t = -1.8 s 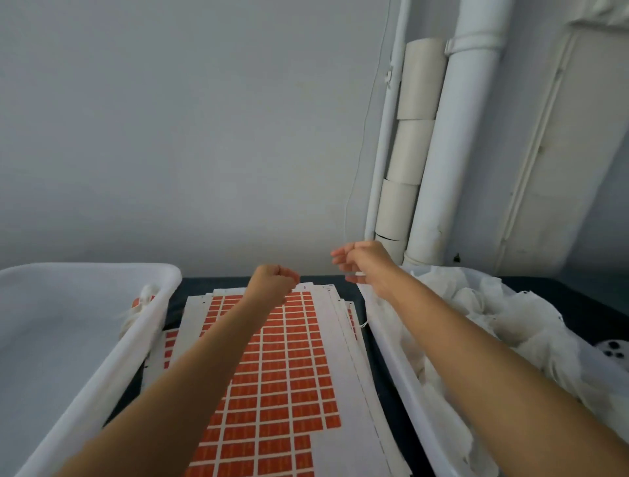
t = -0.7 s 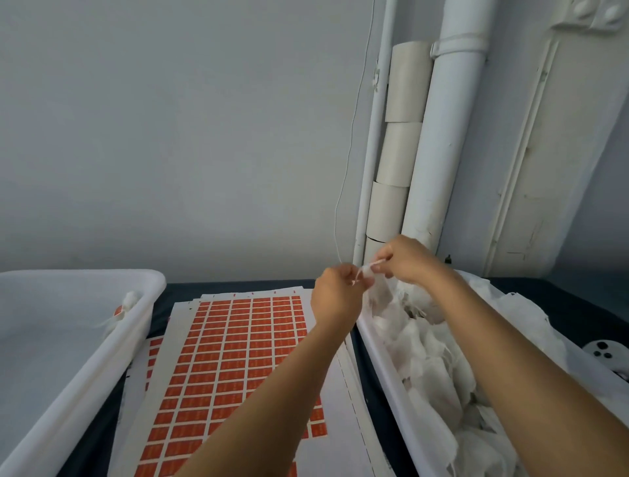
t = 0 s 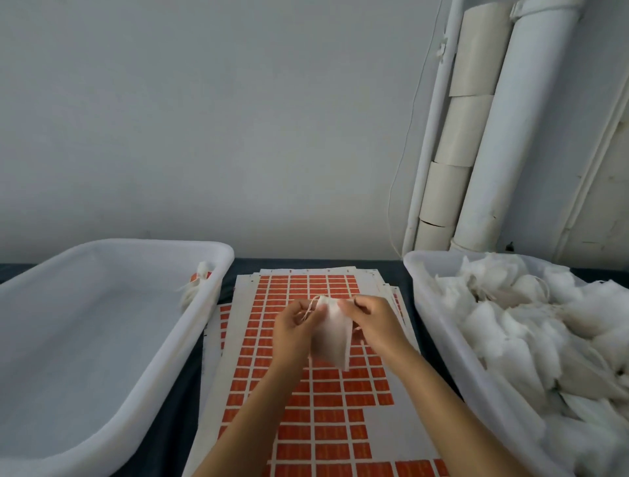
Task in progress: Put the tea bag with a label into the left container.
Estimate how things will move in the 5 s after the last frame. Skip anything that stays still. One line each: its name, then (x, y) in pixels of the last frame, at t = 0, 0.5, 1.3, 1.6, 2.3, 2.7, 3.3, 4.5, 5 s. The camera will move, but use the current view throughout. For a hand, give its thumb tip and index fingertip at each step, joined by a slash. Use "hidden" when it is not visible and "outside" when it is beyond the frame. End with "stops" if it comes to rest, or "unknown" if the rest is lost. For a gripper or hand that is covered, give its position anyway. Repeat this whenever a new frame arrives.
white drawstring tea bag: (332, 334) (328, 347) (325, 342) (315, 359) (318, 360) (321, 361) (322, 359) (331, 371) (324, 368)
left hand: (325, 301)/(324, 305) (318, 316)/(319, 324) (347, 338)/(310, 302) (336, 335)/(331, 347) (326, 326)/(326, 330) (334, 325)/(342, 350) (315, 328)/(325, 316) (336, 345)/(332, 329) (316, 343)/(326, 341)
right hand: (338, 298)/(340, 318) (340, 320)/(345, 319) (335, 329)/(334, 333) (335, 333)/(338, 334) (358, 328)/(364, 334) (343, 336)/(348, 338) (325, 349)/(323, 350) (328, 336)/(320, 327) (327, 341)/(322, 338)

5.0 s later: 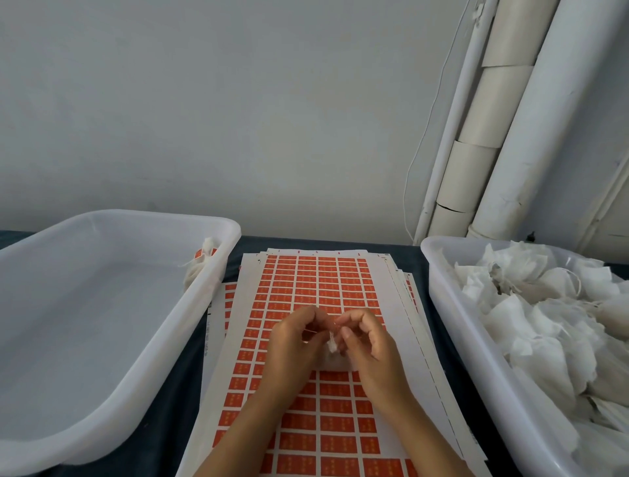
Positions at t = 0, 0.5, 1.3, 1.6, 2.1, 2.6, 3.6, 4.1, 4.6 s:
white drawstring tea bag: (334, 355) (334, 359) (332, 355) (329, 355) (327, 359) (332, 375) (331, 380) (331, 382) (331, 374)
left hand: (325, 328)/(337, 327) (330, 332)/(326, 319) (354, 336)/(349, 338) (347, 326)/(341, 338) (341, 324)/(344, 342) (354, 337)/(350, 355) (356, 343)/(351, 359) (358, 346)/(353, 361) (349, 335)/(346, 349)
right hand: (338, 327)/(333, 324) (339, 336)/(336, 334) (355, 323)/(362, 326) (365, 319)/(379, 322) (373, 322)/(380, 328) (396, 389)/(389, 372) (401, 443)/(397, 401) (400, 439)/(393, 400) (381, 379)/(384, 377)

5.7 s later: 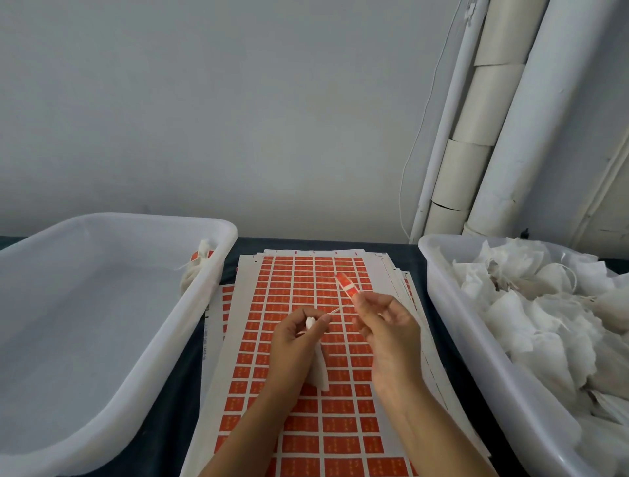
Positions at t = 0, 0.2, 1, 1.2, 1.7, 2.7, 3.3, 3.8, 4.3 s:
orange sticker label: (349, 287) (342, 301) (336, 314) (336, 314) (337, 314) (335, 321) (336, 324) stops
left hand: (327, 311)/(332, 318) (328, 311)/(332, 315) (330, 315)/(335, 318) (330, 314)/(334, 316) (334, 318)/(341, 321) (335, 316)/(335, 327) (336, 320)/(338, 331) (340, 325)/(341, 333) (341, 325)/(339, 334)
right hand: (355, 293)/(358, 293) (349, 306)/(350, 306) (344, 318)/(341, 318) (344, 318)/(341, 318) (343, 316)/(344, 315) (346, 314)/(345, 315) (347, 317)/(343, 334) (351, 314)/(350, 329) (343, 319)/(347, 314)

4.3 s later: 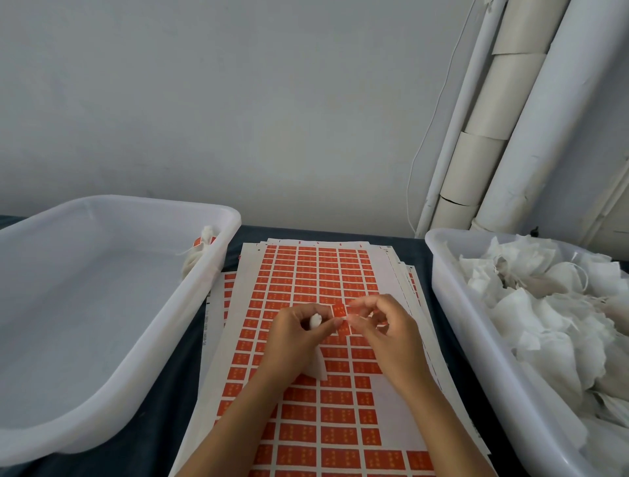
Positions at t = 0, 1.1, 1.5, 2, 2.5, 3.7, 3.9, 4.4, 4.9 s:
left hand: (343, 316)/(341, 326) (340, 309)/(342, 320) (337, 307)/(337, 319) (339, 312)/(340, 321) (334, 307)/(343, 317) (340, 318)/(345, 326) (347, 318)/(347, 325) (346, 319)/(345, 328) (342, 319)/(345, 337)
right hand: (345, 310)/(350, 306) (350, 319)/(346, 314) (342, 322)/(343, 319) (346, 315)/(347, 315) (349, 313)/(348, 314) (349, 313)/(351, 316) (348, 312)/(350, 317) (345, 310)/(350, 309) (344, 312)/(337, 327)

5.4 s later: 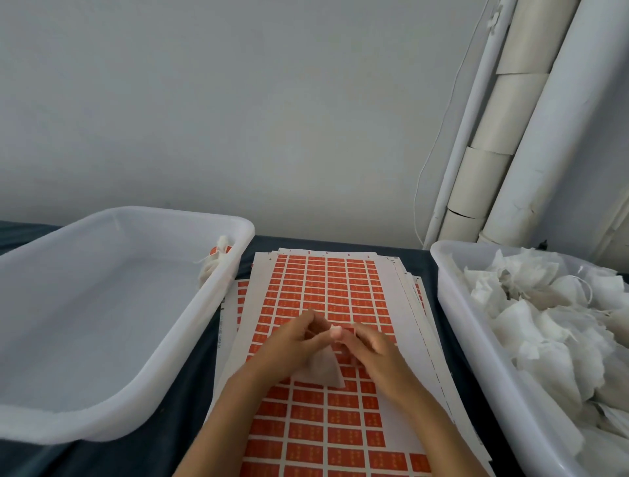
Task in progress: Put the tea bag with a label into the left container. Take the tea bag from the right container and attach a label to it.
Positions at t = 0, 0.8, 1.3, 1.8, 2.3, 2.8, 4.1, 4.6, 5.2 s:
white drawstring tea bag: (322, 365) (317, 272) (201, 238) (199, 270) (210, 268) stops
orange sticker label: (336, 329) (264, 269) (222, 234) (221, 242) (219, 250) stops
white drawstring tea bag: hidden hidden hidden hidden hidden hidden (384, 277) (351, 335) (345, 339)
left hand: (343, 330)/(338, 330) (307, 267)/(300, 262) (193, 242)/(188, 239) (198, 291)/(193, 289) (219, 228)/(221, 229) (364, 241)/(364, 237) (371, 244)/(366, 244) (379, 322)/(357, 304) (361, 309)/(355, 311)
right hand: (340, 331)/(330, 328) (319, 278)/(322, 278) (210, 247)/(219, 249) (215, 257)/(215, 258) (238, 232)/(224, 234) (408, 228)/(395, 228) (398, 252)/(404, 255) (368, 312)/(369, 313) (374, 316)/(380, 326)

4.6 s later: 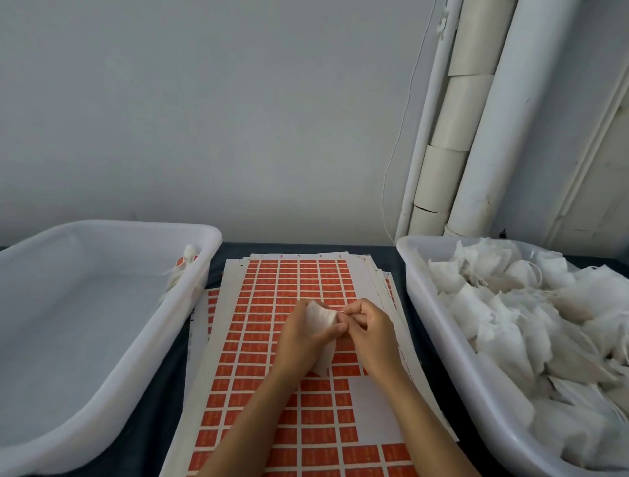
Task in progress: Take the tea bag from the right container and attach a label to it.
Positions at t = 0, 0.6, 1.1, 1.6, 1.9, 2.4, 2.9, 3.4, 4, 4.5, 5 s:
left hand: (349, 320)/(327, 304) (331, 308)/(326, 311) (322, 304)/(321, 311) (336, 313)/(333, 317) (338, 314)/(337, 317) (334, 313)/(336, 321) (315, 306)/(342, 316) (320, 313)/(322, 303) (327, 319)/(311, 307) (337, 322)/(343, 336) (318, 302)/(337, 298)
right hand: (339, 311)/(339, 312) (344, 314)/(349, 324) (345, 317)/(346, 318) (333, 322)/(334, 314) (335, 321)/(329, 320) (341, 318)/(347, 333) (338, 315)/(335, 317) (329, 325)/(324, 320) (329, 323)/(326, 328) (364, 303)/(360, 309) (329, 323)/(325, 319)

